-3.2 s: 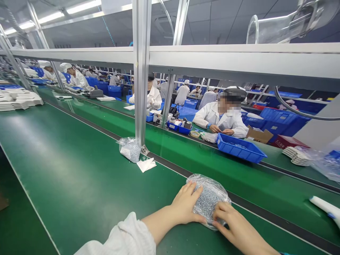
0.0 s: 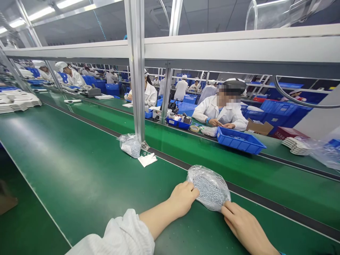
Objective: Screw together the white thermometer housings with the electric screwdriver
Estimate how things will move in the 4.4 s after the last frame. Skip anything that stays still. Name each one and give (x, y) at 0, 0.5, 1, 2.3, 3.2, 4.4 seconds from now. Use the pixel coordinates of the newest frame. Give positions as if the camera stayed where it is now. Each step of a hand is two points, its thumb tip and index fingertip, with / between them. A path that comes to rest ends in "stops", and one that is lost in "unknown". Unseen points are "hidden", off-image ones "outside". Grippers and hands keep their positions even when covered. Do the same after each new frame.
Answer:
open clear plastic bag of screws: (209, 188) (208, 187) (207, 189) (207, 190) (207, 192) (206, 196)
left hand: (188, 196)/(193, 198) (190, 196)/(193, 198) (192, 190)/(188, 186) (201, 177)/(200, 171) (199, 175)/(199, 173) unknown
right hand: (228, 211)/(226, 218) (227, 210)/(221, 215) (227, 204)/(223, 201) (207, 178)/(211, 175) (216, 178)/(217, 179) (210, 213)/(212, 185)

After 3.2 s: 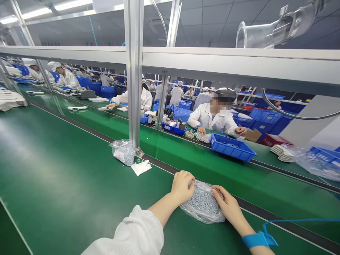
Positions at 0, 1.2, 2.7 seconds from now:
open clear plastic bag of screws: (203, 202) (201, 206) (203, 210)
right hand: (211, 186)/(212, 188) (206, 225)/(207, 194) (203, 229)/(201, 199)

